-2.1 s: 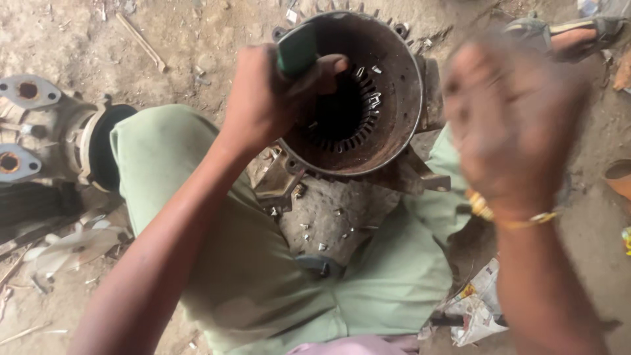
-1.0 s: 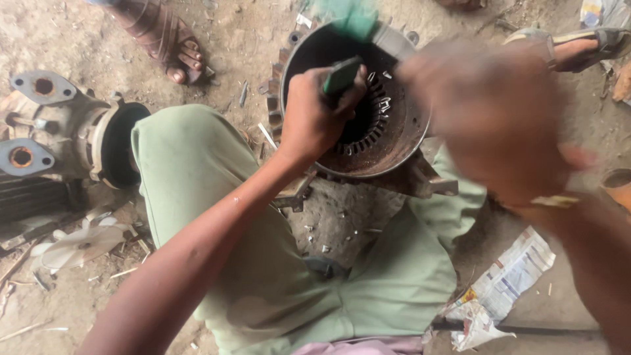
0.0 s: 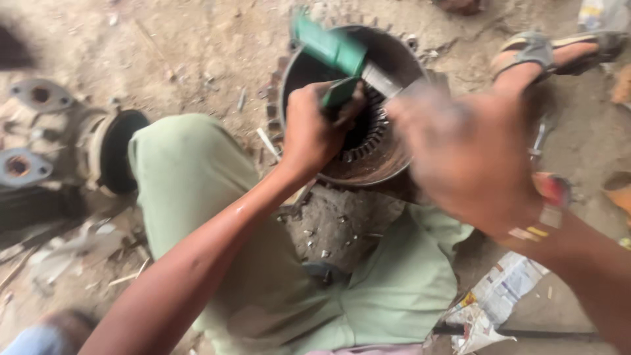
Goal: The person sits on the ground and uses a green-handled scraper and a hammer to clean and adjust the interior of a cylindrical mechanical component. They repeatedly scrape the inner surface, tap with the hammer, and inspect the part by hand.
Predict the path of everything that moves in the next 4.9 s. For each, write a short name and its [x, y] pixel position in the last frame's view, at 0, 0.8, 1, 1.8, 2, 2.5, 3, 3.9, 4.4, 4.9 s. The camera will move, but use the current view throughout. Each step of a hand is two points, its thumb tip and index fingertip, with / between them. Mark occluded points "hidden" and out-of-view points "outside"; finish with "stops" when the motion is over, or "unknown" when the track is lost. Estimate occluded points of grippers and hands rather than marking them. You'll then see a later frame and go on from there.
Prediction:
green-handled scraper: [339, 95] [345, 104] [338, 112] [188, 72] [205, 62] [220, 50] [219, 37] [214, 35] [221, 31] [222, 41]
green-headed hammer: [353, 61] [375, 55] [540, 135] hidden hidden hidden hidden hidden hidden hidden
hollow cylindrical motor housing: [355, 106] [355, 106] [355, 106] [355, 106] [357, 105] [357, 102] [356, 103] [344, 100] [347, 101] [342, 98]
left hand: [358, 89]/[344, 109] [366, 101]/[355, 113] [362, 103]/[359, 106] [217, 21]/[241, 63] [232, 8]/[257, 58] [248, 0]/[260, 58] outside/[260, 49] outside/[241, 42] outside/[239, 39] [236, 1]/[243, 33]
right hand: [408, 91]/[420, 104] [409, 116]/[404, 111] [509, 205]/[488, 225] [332, 131]/[327, 130] [337, 130]/[337, 131] [342, 126]/[347, 127] [340, 123]/[340, 124] [302, 117]/[297, 113] [345, 129]/[349, 129] [321, 119]/[312, 115]

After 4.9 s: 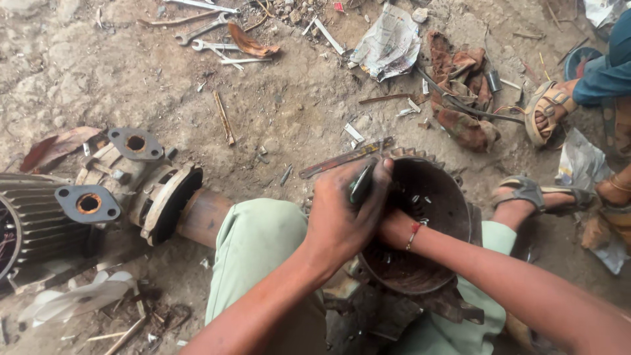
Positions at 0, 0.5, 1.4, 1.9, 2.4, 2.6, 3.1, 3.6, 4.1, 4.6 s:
green-handled scraper: [362, 183] [375, 188] [359, 194] [207, 232] [289, 206] [285, 209] [349, 210] [380, 234] [401, 237] [397, 236]
hollow cylindrical motor housing: [412, 227] [413, 227] [419, 225] [415, 211] [415, 220] [412, 224] [409, 218] [404, 227] stops
left hand: [389, 165]/[378, 181] [399, 172]/[388, 180] [386, 189]/[382, 189] [239, 215]/[243, 206] [318, 208]/[312, 194] [320, 210]/[310, 238] [392, 196]/[373, 216] [384, 285]/[378, 285] [438, 224]/[427, 221] [425, 228]/[428, 223]
right hand: [364, 223]/[355, 217] [354, 218]/[342, 204] [383, 232]/[385, 232] [399, 229]/[408, 231] [386, 229]/[391, 227] [379, 228]/[383, 226] [382, 227]/[389, 230] [382, 236]/[391, 239] [379, 232]/[386, 236] [374, 230]/[383, 234]

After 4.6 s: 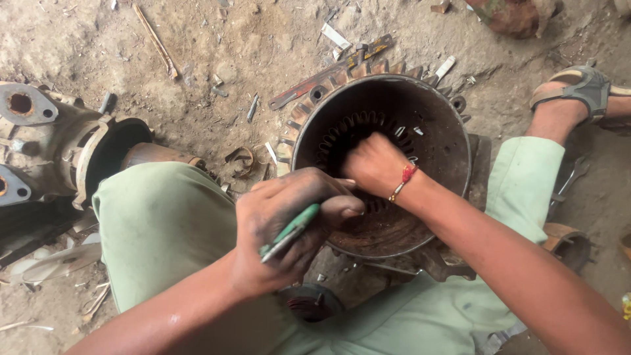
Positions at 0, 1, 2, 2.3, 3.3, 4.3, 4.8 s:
green-handled scraper: [294, 229] [262, 230] [309, 224] [327, 220] [328, 202] [337, 202] [336, 205]
hollow cylindrical motor housing: [381, 166] [379, 165] [374, 165] [374, 166] [377, 177] [377, 177] [373, 189]
left hand: [341, 212]/[346, 205] [316, 196]/[327, 209] [356, 208]/[343, 207] [368, 203]/[347, 207] [357, 201]/[333, 205] [336, 201]/[340, 189] [298, 138]/[304, 131]
right hand: [348, 170]/[360, 174] [351, 164]/[360, 170] [340, 165]/[348, 169] [335, 168]/[343, 168] unknown

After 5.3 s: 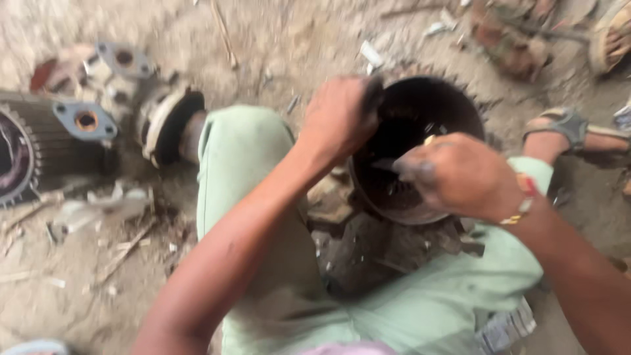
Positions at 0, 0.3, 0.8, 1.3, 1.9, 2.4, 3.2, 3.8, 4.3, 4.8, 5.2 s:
green-handled scraper: [388, 165] hidden hidden hidden hidden [399, 186] [460, 193] [468, 169] [441, 159] [469, 159] [500, 162]
right hand: [423, 182]/[405, 174] [394, 175]/[386, 161] [379, 179]/[376, 175] [378, 174]/[376, 168] [381, 181]/[379, 177] [403, 181]/[407, 182] [474, 201]/[481, 198] [472, 156]/[486, 156] [434, 145]/[448, 147] [471, 141]/[477, 142] [498, 135]/[500, 138]

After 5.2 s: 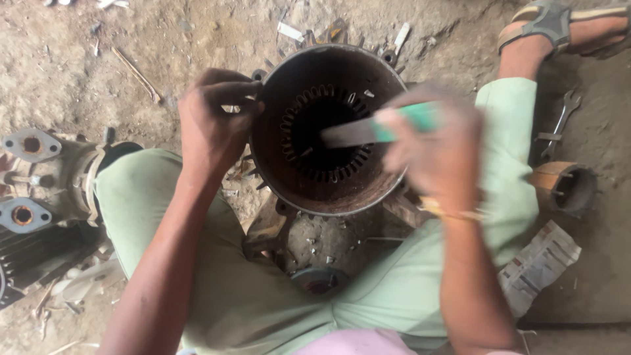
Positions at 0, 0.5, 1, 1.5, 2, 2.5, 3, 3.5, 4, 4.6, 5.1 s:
green-handled scraper: [383, 126] [395, 154] [333, 190] [279, 168] [292, 161] [311, 162] [312, 202] [310, 198] [296, 187] [266, 170] [254, 186]
right hand: [368, 97]/[374, 98] [413, 157]/[417, 154] [337, 198]/[347, 188] [255, 187]/[266, 156] [265, 148]/[289, 143] [313, 175]/[326, 161] [313, 215]/[325, 206] [322, 210]/[325, 199] [281, 208]/[295, 189] [261, 97]/[287, 148] [268, 134]/[298, 181]

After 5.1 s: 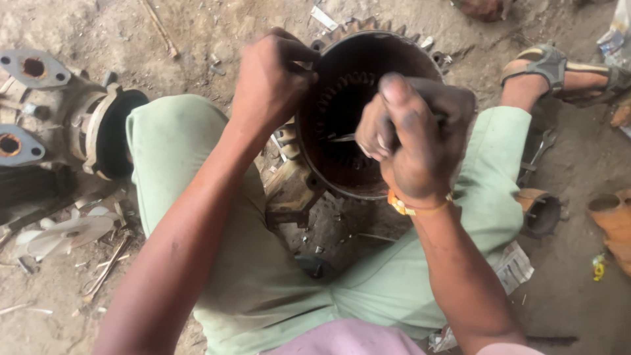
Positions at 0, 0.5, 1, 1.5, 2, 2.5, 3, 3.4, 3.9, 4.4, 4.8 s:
green-handled scraper: [350, 137] [360, 124] [364, 141] [356, 147] [353, 133] [338, 128] [341, 136] [345, 130] [368, 136] [340, 126] [353, 136]
hollow cylindrical motor housing: [369, 116] [368, 116] [370, 114] [371, 115] [370, 115] [369, 107] [366, 104] [366, 110] stops
right hand: [396, 84]/[387, 142] [425, 36]/[394, 123] [459, 113]/[419, 144] [422, 116]/[395, 159] [363, 80]/[352, 137] [380, 92]/[366, 145] [400, 129]/[382, 121] [412, 101]/[386, 135] [459, 102]/[417, 154] [390, 76]/[370, 121] [387, 89]/[368, 136]

